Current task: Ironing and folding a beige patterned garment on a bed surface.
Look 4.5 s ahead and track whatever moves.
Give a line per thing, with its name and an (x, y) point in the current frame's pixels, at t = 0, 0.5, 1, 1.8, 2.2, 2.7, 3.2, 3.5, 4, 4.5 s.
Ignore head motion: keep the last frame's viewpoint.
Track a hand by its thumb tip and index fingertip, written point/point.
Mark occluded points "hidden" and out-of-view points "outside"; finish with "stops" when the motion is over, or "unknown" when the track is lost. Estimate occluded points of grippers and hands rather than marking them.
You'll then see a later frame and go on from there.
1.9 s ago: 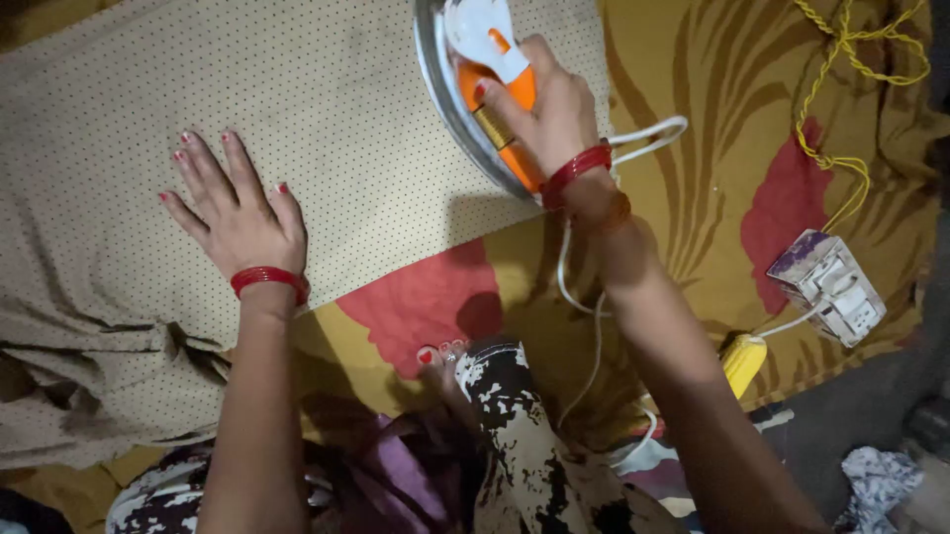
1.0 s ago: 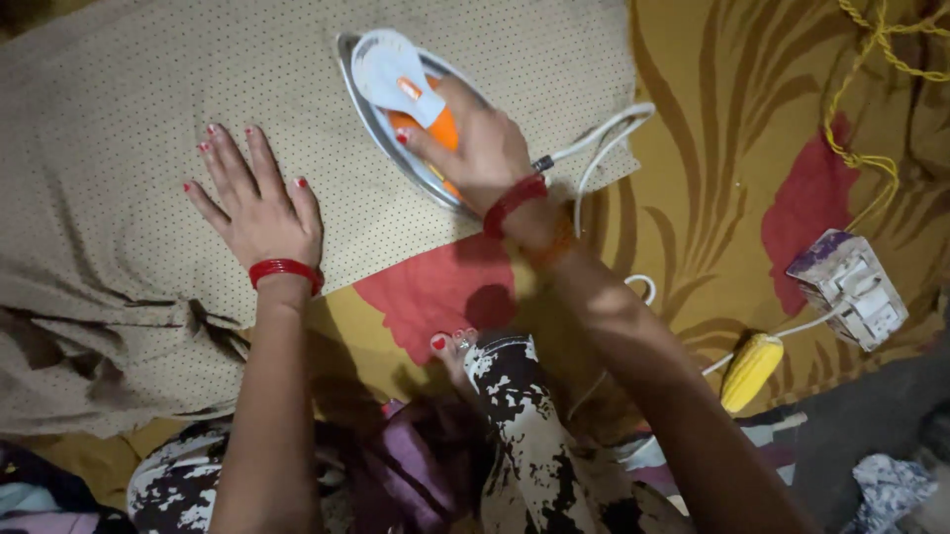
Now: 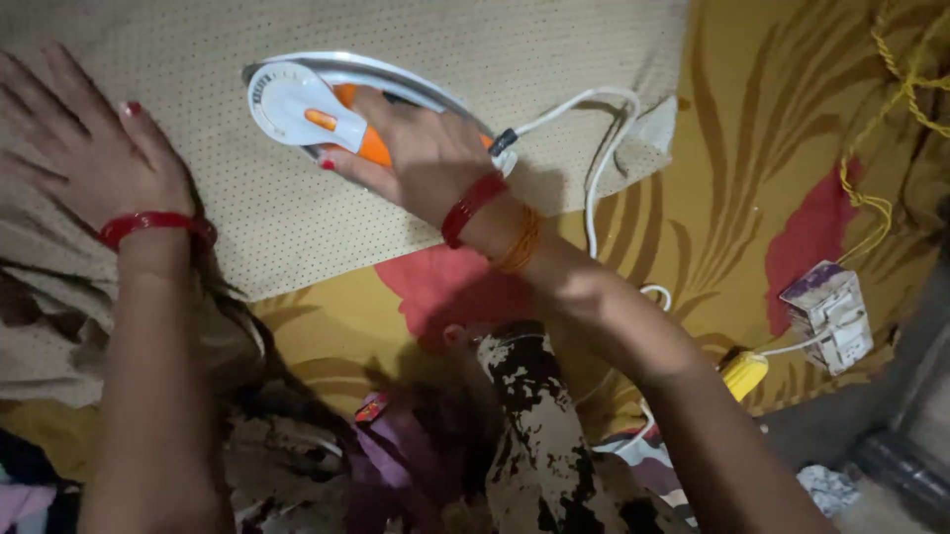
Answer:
orange and white electric iron: (364, 122) (254, 38) (227, 130) (142, 114) outside (168, 151) (114, 126) (262, 187) (179, 153) (305, 158)
beige dotted garment: (304, 171) (304, 171) (304, 171) (183, 89) (217, 77) stops
left hand: (125, 104)/(48, 54) (55, 106)/outside (42, 103)/outside outside (50, 84)/outside (35, 134)/outside (22, 119)/outside (29, 119)/outside (78, 165)/(2, 115) (236, 172)/(147, 126)
right hand: (325, 158)/(352, 88) (221, 36)/outside (232, 169)/(242, 96) (151, 141)/(150, 64) outside (176, 174)/(188, 110) (114, 148)/(120, 77) (272, 219)/(288, 164) (172, 160)/(190, 104) (301, 163)/(327, 114)

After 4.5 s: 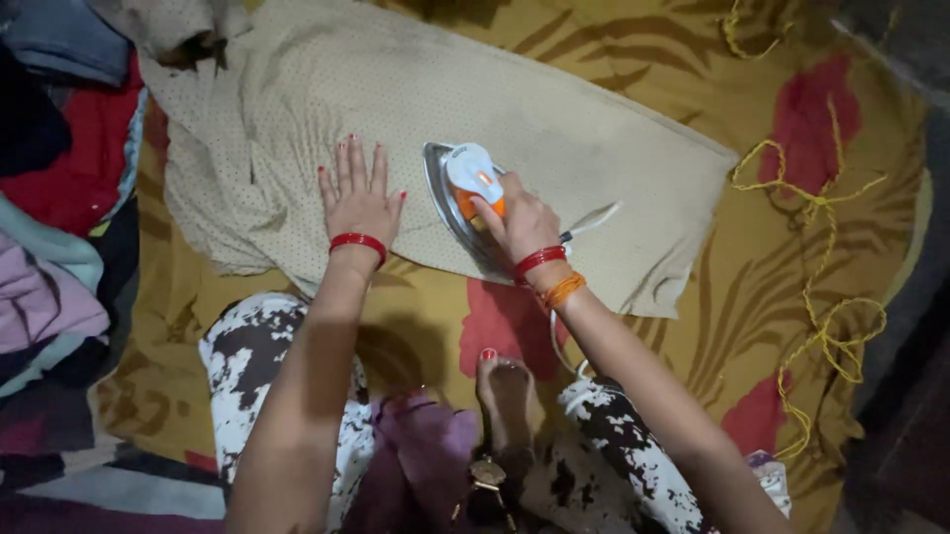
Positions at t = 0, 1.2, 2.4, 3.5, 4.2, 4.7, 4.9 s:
orange and white electric iron: (475, 200) (505, 278) (561, 243) (637, 236) (663, 267) (698, 222) (680, 257)
left hand: (403, 193)/(378, 142) (411, 195)/(380, 145) (462, 214)/(440, 170) (520, 225)/(506, 178) stops
right hand: (475, 201)/(502, 184) (497, 299)/(523, 278) (562, 244)/(591, 247) (651, 227)/(663, 236) (679, 260)/(692, 268) (716, 207)/(727, 210) (694, 251)/(707, 252)

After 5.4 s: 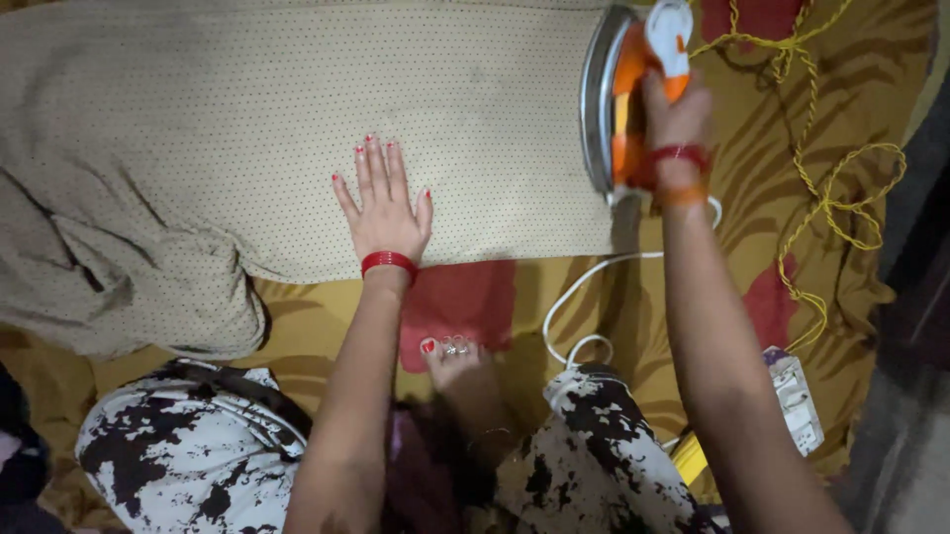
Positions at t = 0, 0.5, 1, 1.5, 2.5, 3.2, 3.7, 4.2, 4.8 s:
orange and white electric iron: (634, 96) (580, 174) (564, 89) (505, 169) (440, 186) (404, 100) (490, 191) (556, 119) (598, 126)
left hand: (425, 194)/(389, 143) (424, 197)/(388, 145) (427, 195)/(391, 143) (308, 198)/(259, 151) stops
right hand: (648, 75)/(665, 73) (588, 165)/(604, 153) (572, 71)/(596, 63) (512, 173)/(528, 155) (444, 193)/(461, 160) (409, 92)/(433, 70) (499, 196)/(527, 187) (564, 103)/(591, 98) (611, 112)/(639, 112)

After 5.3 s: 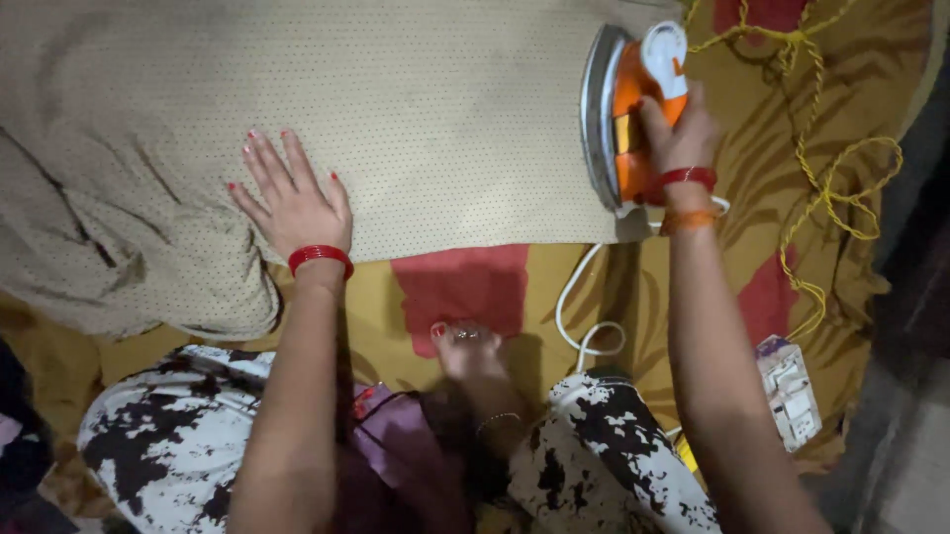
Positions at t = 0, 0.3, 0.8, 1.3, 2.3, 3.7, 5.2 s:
orange and white electric iron: (634, 116) (643, 131) (660, 65) (650, 87) (812, 213) stops
beige dotted garment: (304, 111) (304, 111) (304, 111) (304, 111) (304, 111) (304, 111) (327, 165)
left hand: (336, 178)/(288, 131) (475, 172)/(457, 116) (501, 177)/(486, 121) (499, 179)/(485, 124) (499, 188)/(486, 131) (494, 192)/(485, 137) (483, 259)/(487, 243)
right hand: (645, 101)/(676, 83) (656, 121)/(683, 110) (687, 45)/(716, 38) (666, 87)/(698, 69) (774, 227)/(808, 227) (592, 167)/(617, 132) (521, 94)/(490, 66)

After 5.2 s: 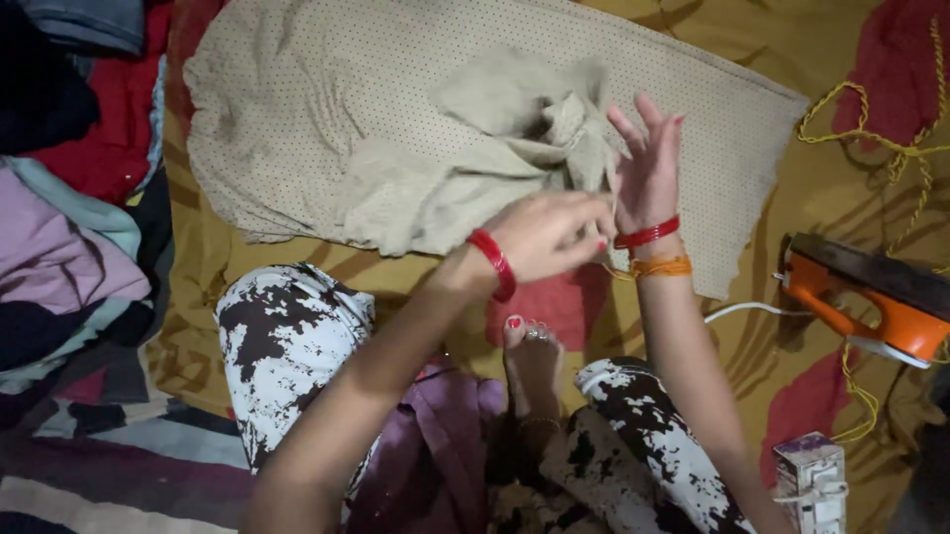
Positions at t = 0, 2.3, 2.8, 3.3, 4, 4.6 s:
beige dotted garment: (468, 141) (431, 161) (446, 123) (490, 112) (476, 98) (486, 96)
right hand: (664, 121)/(636, 95) (730, 350)/(726, 330) (784, 156)/(781, 142) (777, 148)/(793, 133) (746, 208)/(760, 209) (735, 214)/(747, 204)

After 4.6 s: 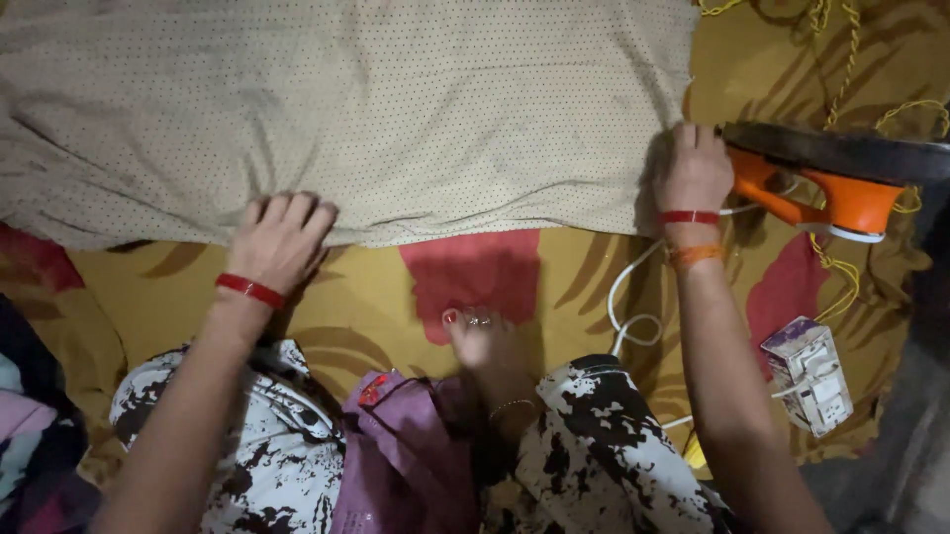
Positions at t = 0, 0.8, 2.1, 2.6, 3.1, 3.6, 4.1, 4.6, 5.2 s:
beige dotted garment: (341, 104) (346, 130) (379, 142) (354, 117) (344, 130) (326, 117) (335, 106) (344, 118) (354, 122)
left hand: (333, 248)/(325, 209) (16, 162)/outside unknown
right hand: (668, 144)/(679, 131) (750, 70)/(762, 67) (884, 65)/(894, 60) (763, 4)/outside (716, 8)/outside (520, 203)/(512, 188) (582, 213)/(582, 192) (659, 205)/(687, 185) (674, 222)/(690, 207)

